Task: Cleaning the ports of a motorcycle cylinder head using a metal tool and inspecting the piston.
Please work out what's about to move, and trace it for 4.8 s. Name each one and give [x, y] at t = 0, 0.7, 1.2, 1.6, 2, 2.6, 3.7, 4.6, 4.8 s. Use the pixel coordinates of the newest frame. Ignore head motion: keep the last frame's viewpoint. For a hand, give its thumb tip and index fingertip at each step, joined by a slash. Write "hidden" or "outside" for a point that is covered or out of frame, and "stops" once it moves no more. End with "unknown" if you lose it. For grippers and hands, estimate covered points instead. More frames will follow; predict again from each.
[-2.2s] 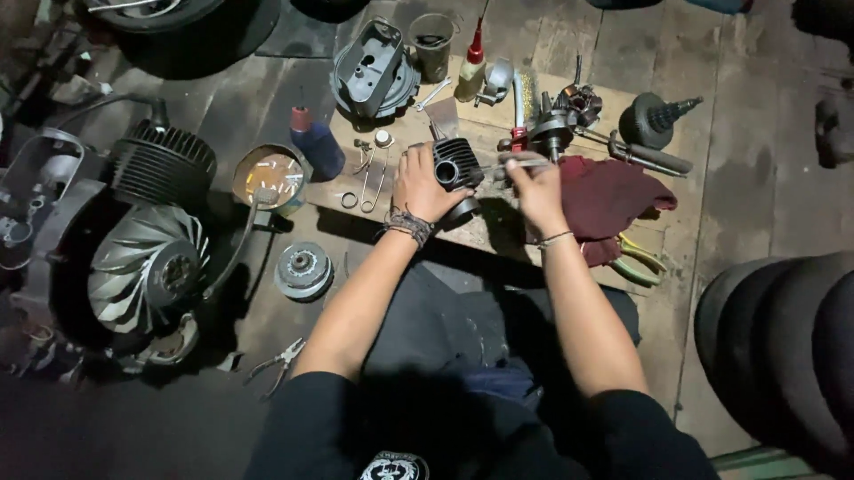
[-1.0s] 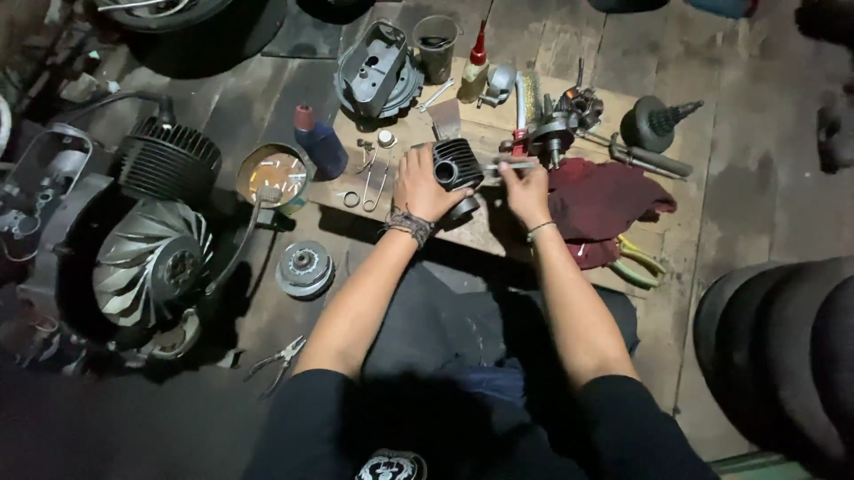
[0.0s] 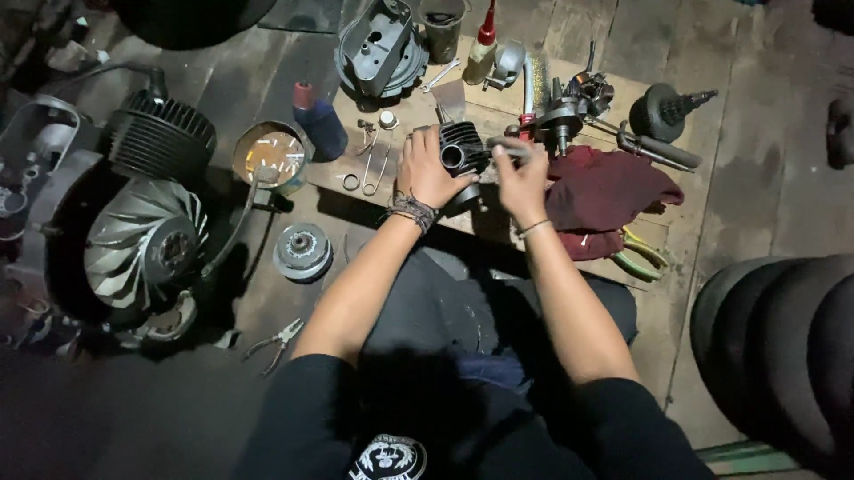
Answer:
thin metal scraping tool: [504, 151] [517, 150] [511, 158] [517, 156] [531, 159] [506, 149] [495, 130] [535, 140] [526, 148]
right hand: [496, 150]/[495, 142] [512, 147]/[510, 141] [503, 156]/[502, 151] [514, 157]/[515, 150] [524, 163]/[523, 156] [498, 149]/[497, 141] [486, 132]/[487, 125] [523, 142]/[525, 135] [518, 152]/[517, 148]

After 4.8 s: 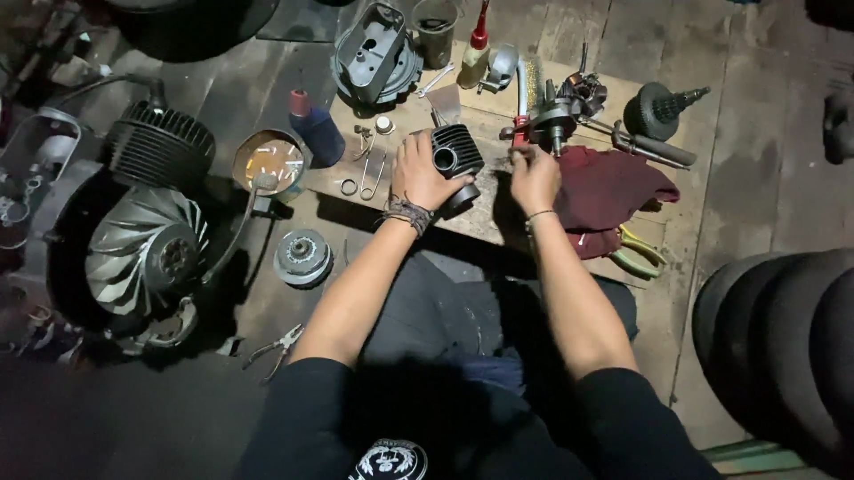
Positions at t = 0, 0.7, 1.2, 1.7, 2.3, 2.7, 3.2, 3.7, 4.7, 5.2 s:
thin metal scraping tool: [523, 152] [528, 160] [520, 153] [501, 150] [498, 129] [484, 122] [504, 142] [495, 128] [482, 123] [520, 143]
right hand: [515, 156]/[514, 152] [523, 165]/[522, 159] [512, 153]/[515, 147] [488, 152]/[488, 145] [498, 128]/[499, 122] [474, 123]/[476, 120] [503, 141]/[505, 134] [489, 125]/[486, 121] [482, 120]/[480, 113] [520, 144]/[521, 138]

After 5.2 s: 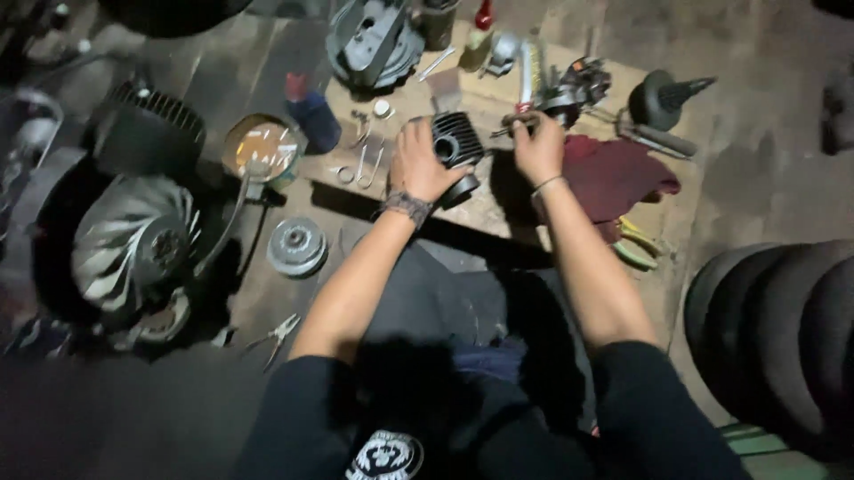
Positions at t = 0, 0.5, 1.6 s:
thin metal scraping tool: [518, 124] [496, 112] [504, 129]
right hand: [518, 125]/[519, 119] [486, 112]/[482, 105] [498, 130]/[495, 124]

